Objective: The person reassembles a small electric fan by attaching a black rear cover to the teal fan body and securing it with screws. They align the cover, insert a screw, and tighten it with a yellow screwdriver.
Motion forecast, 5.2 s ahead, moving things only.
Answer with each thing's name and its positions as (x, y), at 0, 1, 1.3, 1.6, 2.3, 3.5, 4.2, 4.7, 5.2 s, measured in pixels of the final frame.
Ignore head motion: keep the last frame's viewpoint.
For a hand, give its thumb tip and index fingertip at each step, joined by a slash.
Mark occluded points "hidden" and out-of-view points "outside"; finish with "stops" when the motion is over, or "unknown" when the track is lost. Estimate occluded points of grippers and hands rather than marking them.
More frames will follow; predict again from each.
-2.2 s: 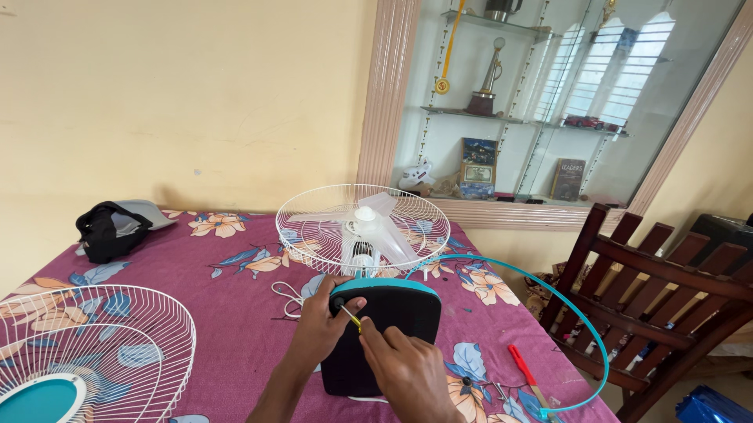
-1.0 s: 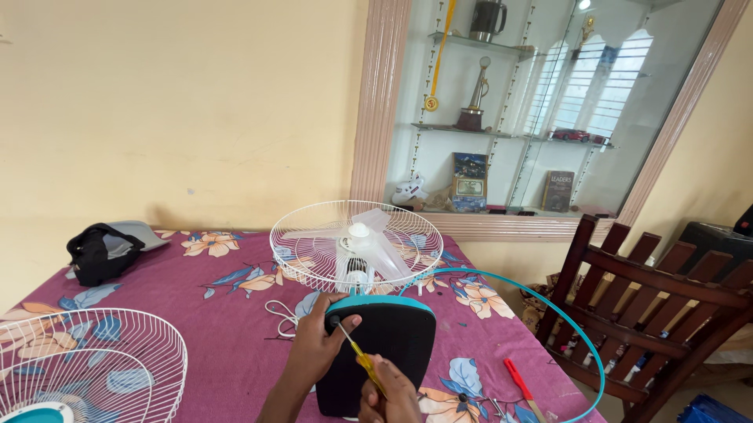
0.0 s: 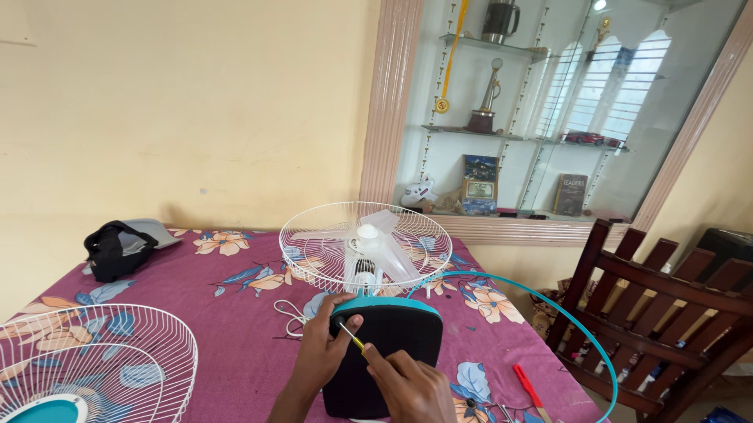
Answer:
yellow screwdriver: (364, 348) (357, 344) (358, 351) (366, 354) (385, 354) (373, 349) (359, 346) (379, 352) (382, 362)
right hand: (372, 372)/(368, 347) (370, 370)/(365, 343) (357, 363)/(369, 345) (371, 354)/(374, 350) (385, 367)/(387, 345) (381, 374)/(367, 341) (360, 357)/(367, 343) (390, 351)/(376, 351) (384, 376)/(386, 355)

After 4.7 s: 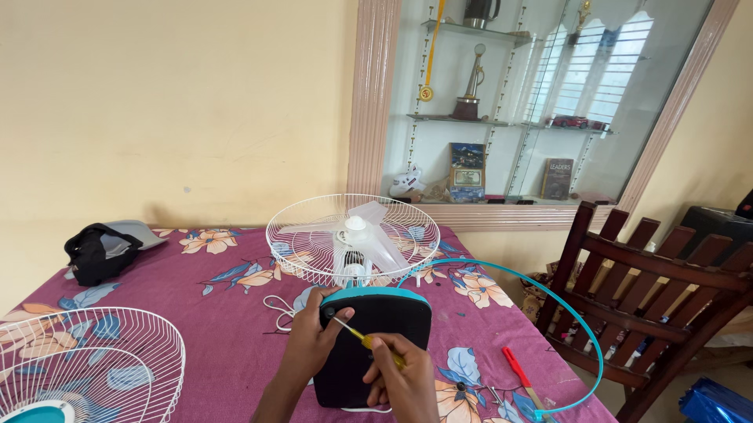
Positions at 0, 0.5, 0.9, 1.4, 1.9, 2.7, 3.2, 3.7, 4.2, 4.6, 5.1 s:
yellow screwdriver: (367, 342) (370, 351) (362, 345) (360, 338) (348, 340) (351, 334) (352, 333) (346, 331) (346, 339) (349, 343) (358, 349)
right hand: (377, 340)/(364, 341) (373, 365)/(374, 344) (363, 359)/(367, 339) (364, 358)/(367, 336) (356, 365)/(353, 343) (359, 359)/(357, 334) (358, 347)/(361, 330) (348, 348)/(347, 323) (343, 353)/(354, 336) (350, 346)/(354, 344) (371, 345)/(358, 355)

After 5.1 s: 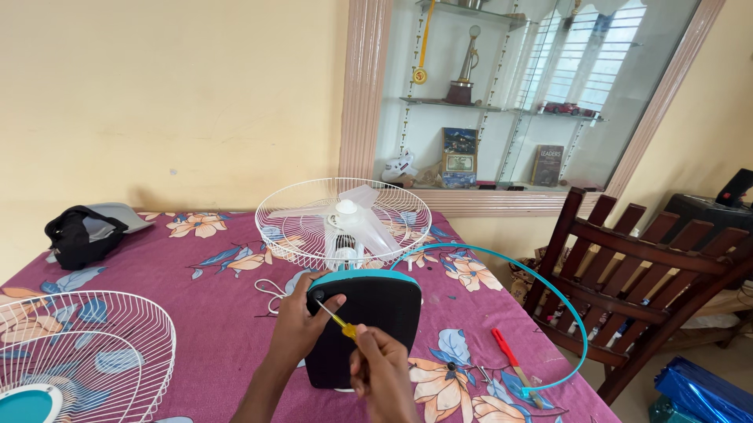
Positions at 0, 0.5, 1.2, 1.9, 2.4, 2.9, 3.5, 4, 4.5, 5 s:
yellow screwdriver: (348, 330) (350, 320) (347, 319) (332, 317) (335, 321) (338, 325) (375, 327) (341, 324) stops
left hand: (345, 297)/(329, 278) (350, 298)/(330, 257) (355, 300)/(342, 276) (351, 299)/(340, 277) stops
right hand: (361, 327)/(348, 337) (358, 340)/(357, 316) (354, 338)/(353, 315) (336, 338)/(338, 313) (335, 334)/(335, 316) (346, 329)/(328, 329) (377, 333)/(376, 329) (347, 342)/(347, 323) (345, 337)/(348, 318) (340, 330)/(344, 316)

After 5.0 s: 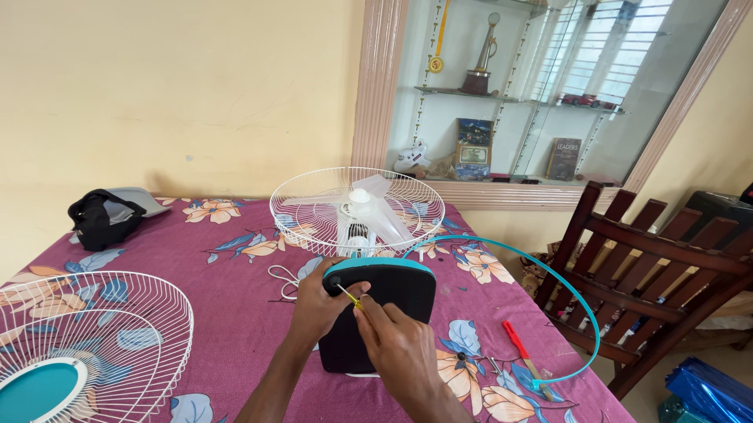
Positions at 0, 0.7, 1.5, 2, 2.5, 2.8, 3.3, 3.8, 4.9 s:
yellow screwdriver: (356, 302) (353, 304) (376, 307) (394, 314) (372, 317) (359, 315) stops
right hand: (357, 313)/(362, 300) (353, 317)/(360, 306) (382, 312)/(377, 293) (391, 320)/(399, 310) (373, 328)/(376, 308) (361, 328)/(364, 311) (360, 321)/(361, 303) (373, 333)/(358, 304) (361, 308)/(356, 298)

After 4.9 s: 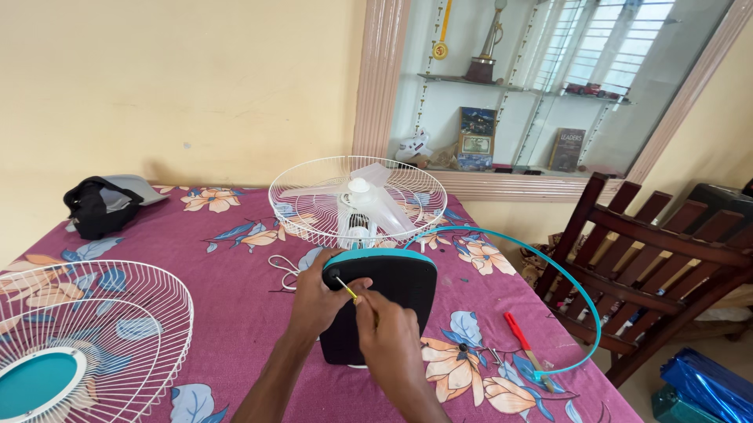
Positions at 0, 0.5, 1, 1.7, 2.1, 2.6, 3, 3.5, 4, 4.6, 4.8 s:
yellow screwdriver: (356, 300) (359, 300) (359, 302) (346, 289) (350, 300) (356, 309) (385, 309) (354, 295) (354, 291) (367, 288) (370, 287)
right hand: (360, 298)/(355, 287) (366, 299)/(352, 290) (368, 327)/(356, 283) (352, 305)/(349, 283) (352, 302)/(337, 287) (365, 303)/(343, 300) (377, 311)/(380, 295) (359, 312)/(357, 290) (362, 309)/(357, 289) (373, 305)/(363, 283) (379, 302)/(363, 279)

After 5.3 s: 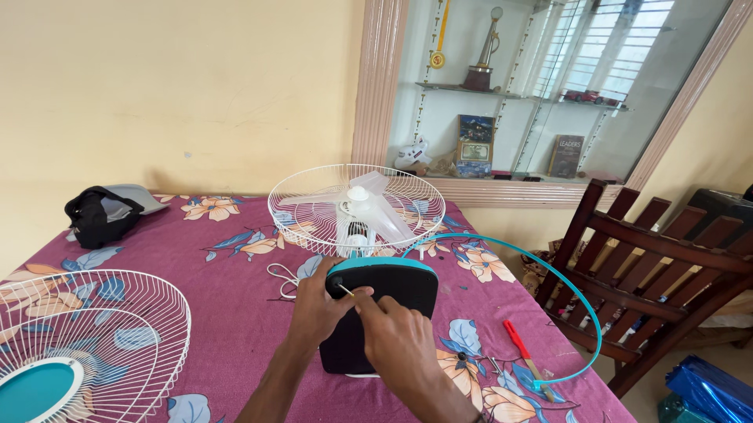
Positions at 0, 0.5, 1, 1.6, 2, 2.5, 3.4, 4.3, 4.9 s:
yellow screwdriver: (356, 300) (356, 300) (356, 307) (363, 320) (388, 309) (365, 306) (358, 302) (356, 311) (360, 310)
right hand: (365, 312)/(361, 295) (362, 315)/(363, 290) (364, 314)/(359, 301) (370, 313)/(358, 315) (385, 312)/(386, 286) (369, 320)/(367, 298) (361, 316)/(359, 292) (362, 318)/(359, 307) (365, 311)/(354, 308)

